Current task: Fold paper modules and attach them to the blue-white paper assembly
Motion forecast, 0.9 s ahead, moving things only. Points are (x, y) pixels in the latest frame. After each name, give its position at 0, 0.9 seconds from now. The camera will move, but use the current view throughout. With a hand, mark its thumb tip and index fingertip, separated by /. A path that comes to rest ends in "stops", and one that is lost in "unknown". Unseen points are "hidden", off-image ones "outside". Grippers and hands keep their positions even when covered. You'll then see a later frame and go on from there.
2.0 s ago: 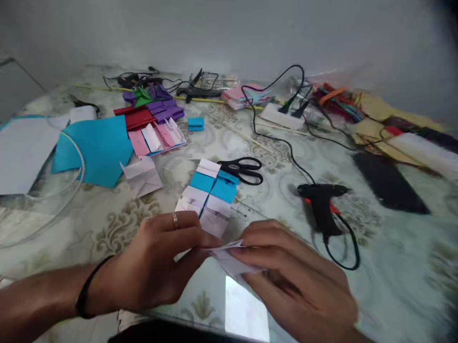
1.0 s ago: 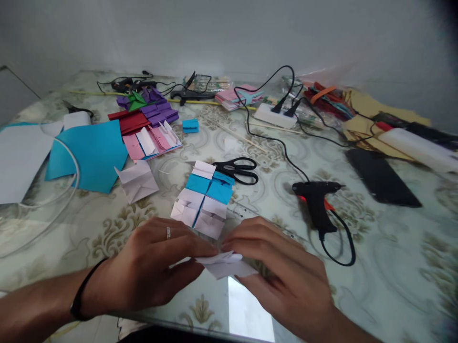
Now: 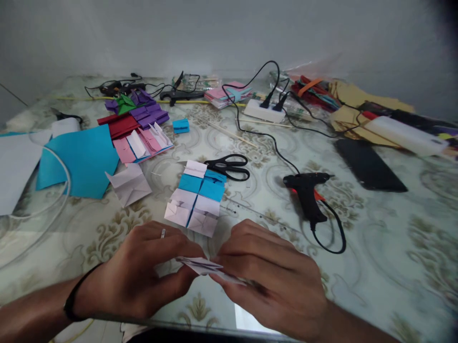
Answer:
pale pinkish-white folded paper module: (211, 269) (205, 282)
left hand: (196, 268)/(209, 268) (197, 274)/(226, 268)

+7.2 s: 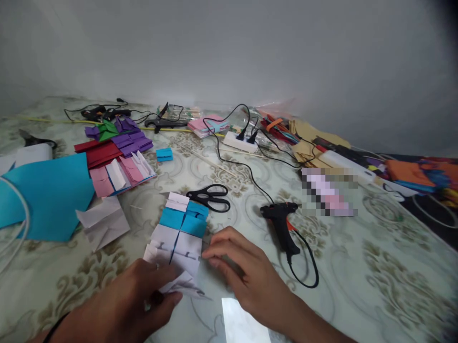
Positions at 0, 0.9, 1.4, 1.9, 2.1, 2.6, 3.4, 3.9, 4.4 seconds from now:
pale pinkish-white folded paper module: (183, 285) (192, 275) (188, 268) (187, 272) (187, 278) (192, 286) (187, 292) (187, 303) (192, 300)
left hand: (173, 293)/(175, 298) (189, 288)/(172, 315) (182, 278)/(171, 300) (185, 279)/(178, 292) (184, 282)/(179, 263) (181, 289)/(185, 288) (177, 288)/(184, 300) (184, 312)/(182, 334) (177, 301)/(183, 317)
right hand: (215, 256)/(203, 260) (195, 278)/(202, 296) (204, 285)/(189, 273) (209, 277)/(197, 276) (207, 275)/(198, 278) (200, 283)/(194, 290) (202, 289)/(196, 293) (196, 304)/(193, 319) (209, 297)/(206, 313)

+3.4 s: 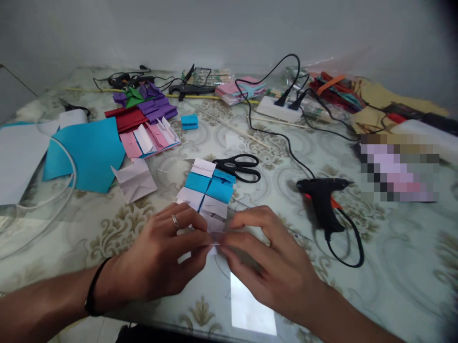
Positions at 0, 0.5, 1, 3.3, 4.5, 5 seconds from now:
pale pinkish-white folded paper module: (214, 243) (213, 252) (219, 249) (208, 231) hidden hidden
left hand: (203, 239)/(211, 249) (210, 260)/(208, 275) (204, 249)/(210, 262) (202, 234)/(208, 240) outside unknown
right hand: (229, 243)/(223, 245) (222, 255)/(219, 266) (237, 250)/(235, 262) unknown

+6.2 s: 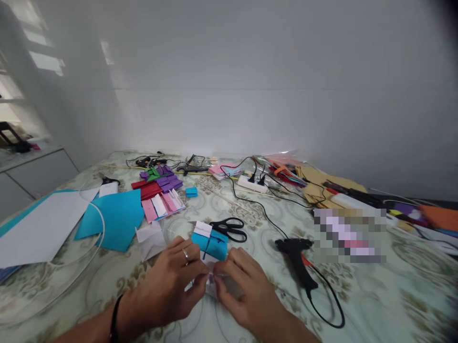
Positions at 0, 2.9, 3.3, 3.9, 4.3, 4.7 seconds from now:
left hand: (202, 268)/(206, 279) (208, 282)/(208, 294) (202, 276)/(204, 288) (205, 278)/(211, 293) (205, 288)/(208, 301) (204, 284)/(209, 295)

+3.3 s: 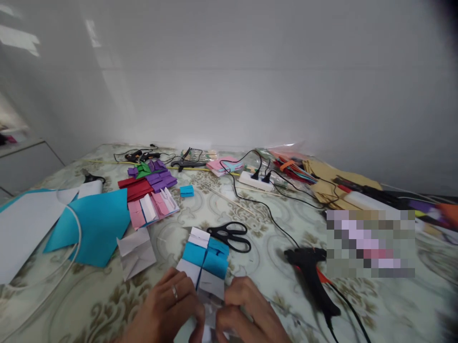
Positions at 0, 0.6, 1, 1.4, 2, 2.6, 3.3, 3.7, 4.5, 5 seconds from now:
pale pinkish-white folded paper module: (209, 319) (209, 313) (210, 322) (211, 326) (210, 337) (211, 336) (210, 340) (212, 329) (212, 336) (208, 322)
left hand: (194, 309)/(196, 328) (198, 313)/(205, 339) (197, 328)/outside (197, 323)/(203, 342) (200, 339)/outside (204, 333)/outside (202, 339)/outside (196, 323)/(199, 337) (199, 339)/outside (186, 325)/(193, 335)

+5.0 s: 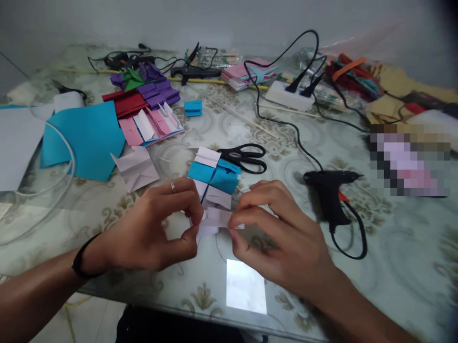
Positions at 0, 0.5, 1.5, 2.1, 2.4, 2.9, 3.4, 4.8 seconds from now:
pale pinkish-white folded paper module: (214, 221) (215, 227) (224, 220) (222, 225) (223, 228) (217, 224) (205, 222) (207, 206)
left hand: (189, 223)/(197, 230) (209, 229)/(211, 244) (210, 215)/(211, 215) (215, 230)/(228, 207) (215, 215)/(222, 216) (211, 207)/(206, 218) (213, 220)/(218, 206) (203, 210)/(204, 164)
right hand: (238, 219)/(235, 229) (232, 226)/(229, 241) (230, 221)/(222, 212) (227, 212)/(223, 204) (222, 215)/(220, 205) (222, 219)/(217, 206) (216, 234)/(216, 218) (222, 219)/(214, 201)

